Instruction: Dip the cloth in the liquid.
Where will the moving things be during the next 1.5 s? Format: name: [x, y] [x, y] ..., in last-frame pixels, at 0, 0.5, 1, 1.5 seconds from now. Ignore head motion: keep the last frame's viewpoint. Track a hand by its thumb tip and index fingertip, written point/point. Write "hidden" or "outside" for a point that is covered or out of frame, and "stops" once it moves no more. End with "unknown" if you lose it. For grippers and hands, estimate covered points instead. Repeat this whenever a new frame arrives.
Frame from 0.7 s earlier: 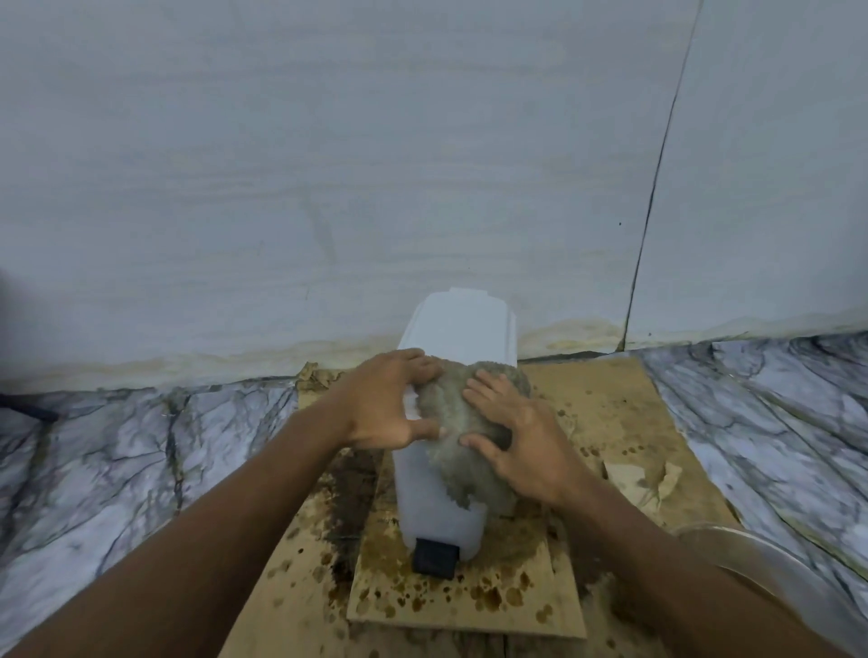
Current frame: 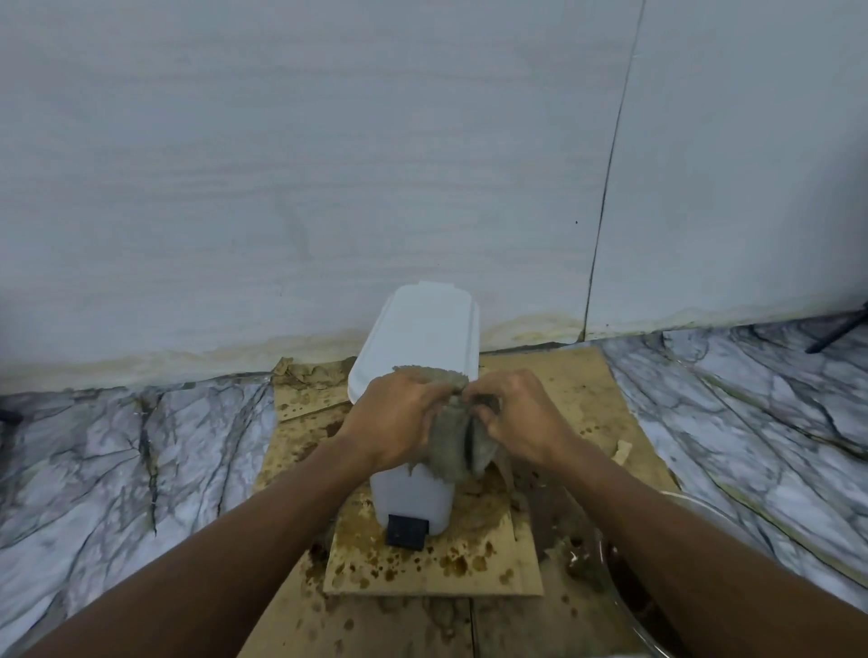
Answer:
grey-green cloth: [457, 431] [555, 472] [613, 598] [647, 622]
left hand: [438, 407]/[454, 396] [540, 424]/[552, 421] [595, 562]/[601, 564] [628, 579]/[636, 586]
right hand: [480, 404]/[460, 397] [571, 460]/[559, 433] [643, 593]/[631, 579] [683, 624]/[662, 603]

